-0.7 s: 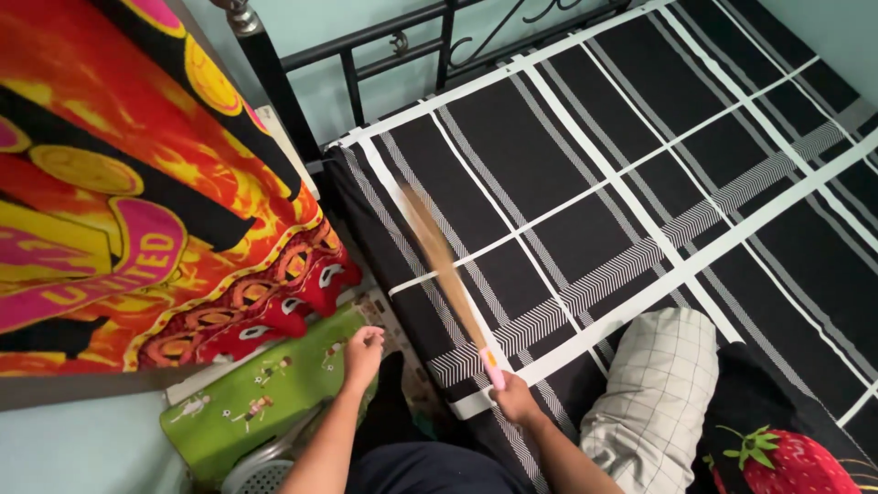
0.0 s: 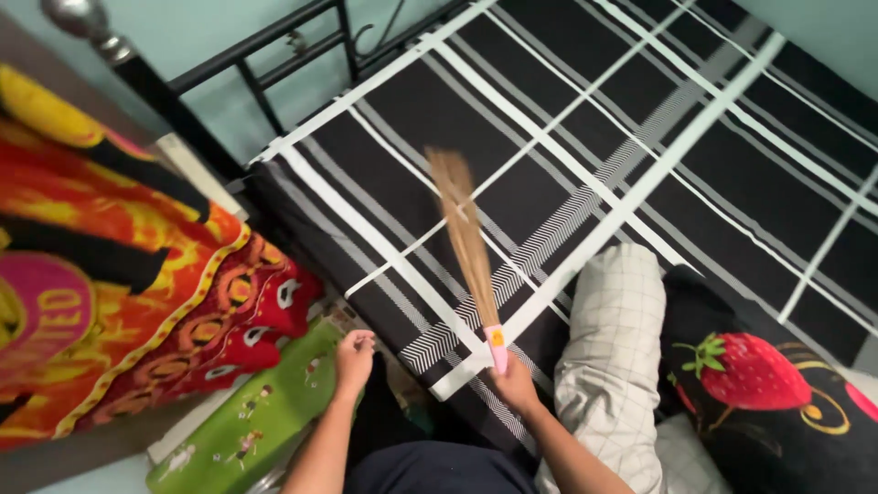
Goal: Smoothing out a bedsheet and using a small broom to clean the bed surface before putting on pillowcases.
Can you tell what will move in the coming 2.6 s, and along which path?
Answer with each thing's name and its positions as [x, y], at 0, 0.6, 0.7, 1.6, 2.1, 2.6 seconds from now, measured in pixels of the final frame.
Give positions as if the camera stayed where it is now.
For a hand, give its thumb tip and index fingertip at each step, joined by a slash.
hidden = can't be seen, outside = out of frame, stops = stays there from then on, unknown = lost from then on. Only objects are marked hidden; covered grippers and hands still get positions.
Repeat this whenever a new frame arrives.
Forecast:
small broom with pink handle: [472, 261] [575, 227] stops
white checked bolster pillow: [608, 377] [618, 404] [613, 414] [585, 414] [582, 359] [547, 317]
left hand: [371, 338]/[374, 334] [449, 316]/[453, 314] [457, 315]/[462, 313] [494, 247]/[503, 264] [428, 212]/[420, 220] [414, 214]/[402, 220]
right hand: [491, 368]/[491, 357] [564, 414]/[630, 426] [563, 448]/[638, 471] [611, 468]/[649, 459] [663, 426]/[692, 416] [602, 418]/[634, 453]

